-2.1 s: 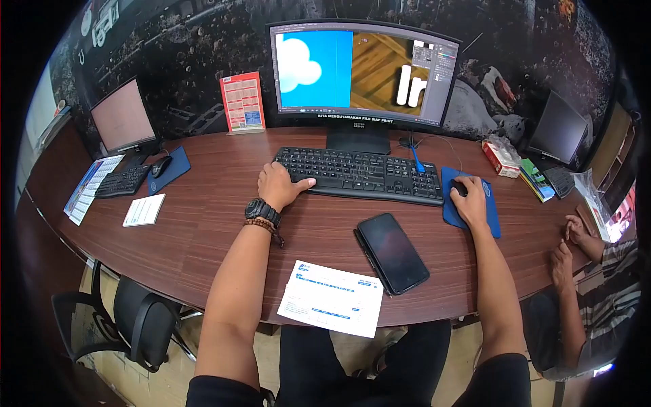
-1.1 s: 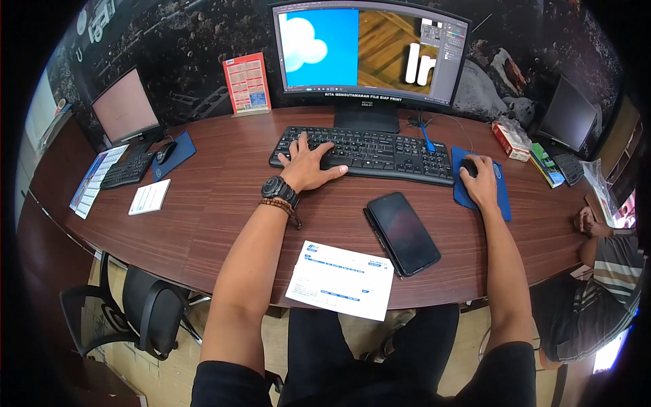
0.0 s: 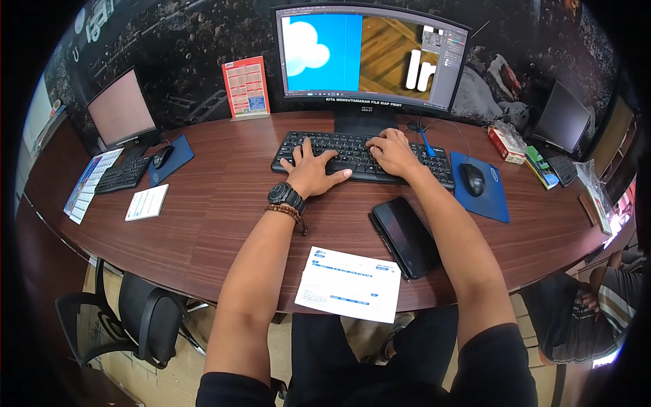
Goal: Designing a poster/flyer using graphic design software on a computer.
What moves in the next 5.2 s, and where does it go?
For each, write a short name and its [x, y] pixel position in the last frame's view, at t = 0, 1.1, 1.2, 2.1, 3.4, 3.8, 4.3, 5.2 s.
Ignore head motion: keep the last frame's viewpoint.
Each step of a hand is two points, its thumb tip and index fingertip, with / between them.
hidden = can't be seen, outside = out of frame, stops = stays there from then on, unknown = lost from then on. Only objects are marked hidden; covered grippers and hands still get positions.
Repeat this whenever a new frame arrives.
black computer mouse: [472, 179] [472, 179] [464, 163] [470, 173] [460, 166] [472, 180] [467, 172] [475, 180]
left hand: [350, 176]/[333, 155] [339, 168]/[309, 140] [338, 168]/[309, 140] [317, 160]/[291, 153] [308, 151]/[305, 144] [297, 162]/[302, 149] [311, 150]/[295, 137] [317, 152]/[291, 134]
right hand: [372, 149]/[368, 146] [439, 152]/[439, 146] [455, 158]/[456, 151] [464, 173]/[466, 162] [452, 165]/[453, 153] [347, 156]/[350, 149] [459, 168]/[463, 160] [434, 174]/[431, 169]

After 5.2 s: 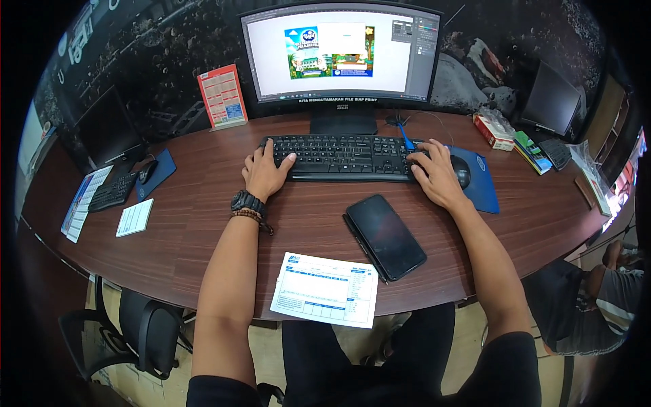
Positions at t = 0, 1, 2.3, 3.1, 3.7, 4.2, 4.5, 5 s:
left hand: [292, 156]/[267, 140] [299, 158]/[290, 155] [303, 169]/[278, 150] [309, 167]/[293, 159] [301, 167]/[276, 149] [299, 167]/[272, 150] [290, 160]/[259, 146] [300, 173]/[263, 150]
right hand: [414, 168]/[411, 163] [446, 160]/[452, 150] [393, 164]/[394, 153] [451, 164]/[454, 150] [447, 163]/[450, 152] [447, 165]/[450, 154] [446, 164]/[449, 152] [445, 163]/[449, 148]

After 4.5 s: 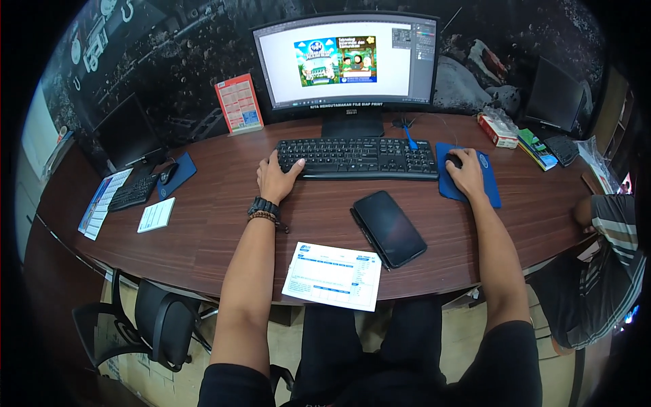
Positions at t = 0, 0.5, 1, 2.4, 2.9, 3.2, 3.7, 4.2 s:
left hand: [303, 164]/[274, 152] [313, 176]/[279, 155] stops

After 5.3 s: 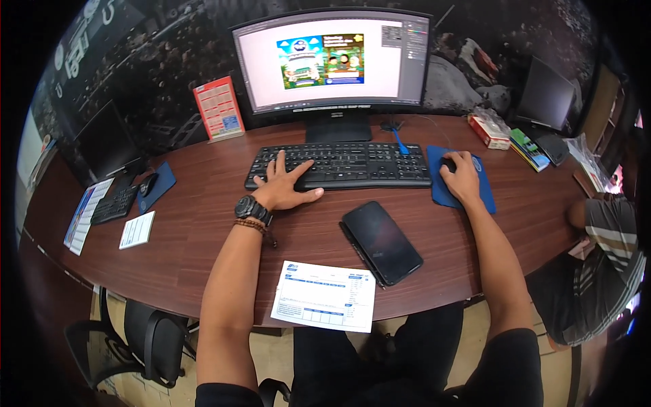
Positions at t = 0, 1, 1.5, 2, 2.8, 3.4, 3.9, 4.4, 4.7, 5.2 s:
left hand: [324, 196]/[309, 165] [299, 177]/[272, 157] [295, 175]/[273, 160] [290, 174]/[275, 159] [291, 175]/[276, 162] [291, 175]/[289, 161] [291, 177]/[313, 166] [299, 180]/[270, 155] unknown

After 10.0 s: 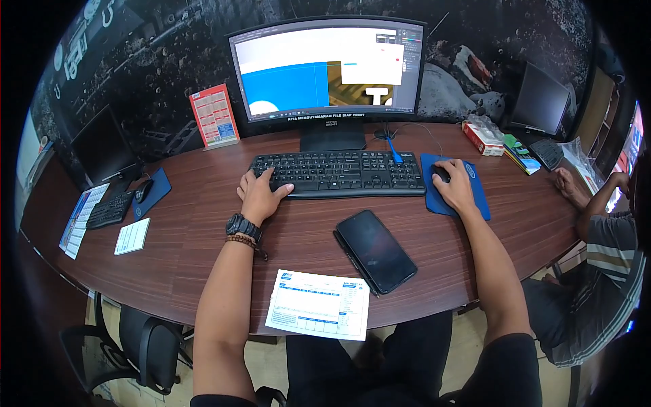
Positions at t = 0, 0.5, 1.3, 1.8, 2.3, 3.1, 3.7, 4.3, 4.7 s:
right hand: [437, 176]/[439, 164] [437, 177]/[439, 165] [426, 179]/[433, 156] [437, 175]/[438, 163] [435, 176]/[435, 164] [436, 175]/[436, 164] [434, 175]/[434, 163] [397, 190]/[390, 181] [385, 190]/[378, 177]

